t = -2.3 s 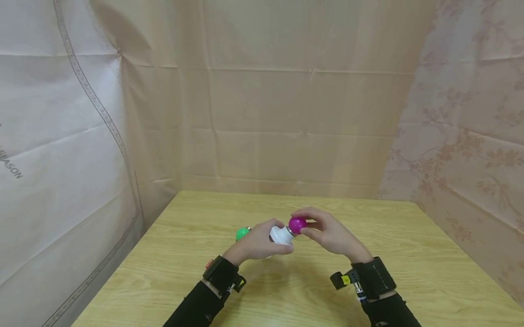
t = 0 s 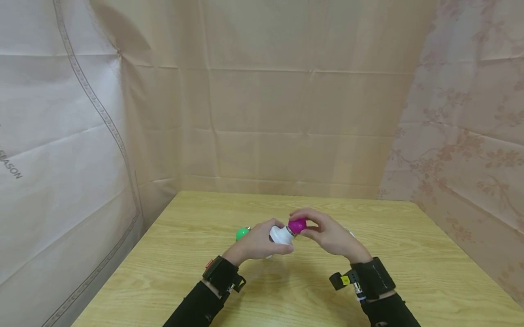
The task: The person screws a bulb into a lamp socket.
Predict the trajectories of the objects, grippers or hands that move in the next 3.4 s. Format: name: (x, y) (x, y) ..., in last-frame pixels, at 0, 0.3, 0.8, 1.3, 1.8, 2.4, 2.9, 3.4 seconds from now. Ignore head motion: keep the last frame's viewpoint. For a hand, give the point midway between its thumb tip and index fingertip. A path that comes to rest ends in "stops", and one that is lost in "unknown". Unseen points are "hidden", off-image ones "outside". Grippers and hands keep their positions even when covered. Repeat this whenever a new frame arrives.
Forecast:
round white lamp socket base: (281, 236) (281, 236) (281, 236) (281, 236) (279, 231) (281, 226) (287, 236) (289, 247)
magenta light bulb: (296, 225) (297, 225) (296, 226) (297, 225) (293, 218) (290, 212) (291, 219) (292, 232)
left hand: (288, 238) (289, 238) (289, 239) (289, 239) (286, 231) (286, 224) (288, 234) (292, 248)
right hand: (296, 226) (296, 226) (295, 225) (294, 225) (294, 223) (287, 231) (288, 236) (292, 246)

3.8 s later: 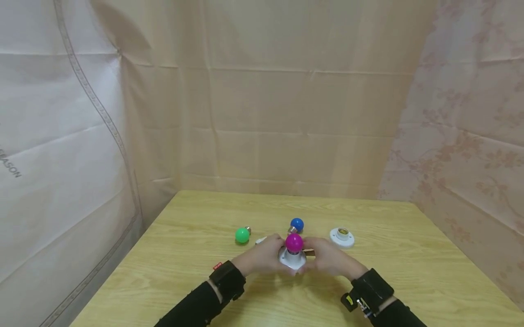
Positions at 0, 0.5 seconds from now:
left hand: (296, 262) (295, 273)
right hand: (295, 258) (298, 269)

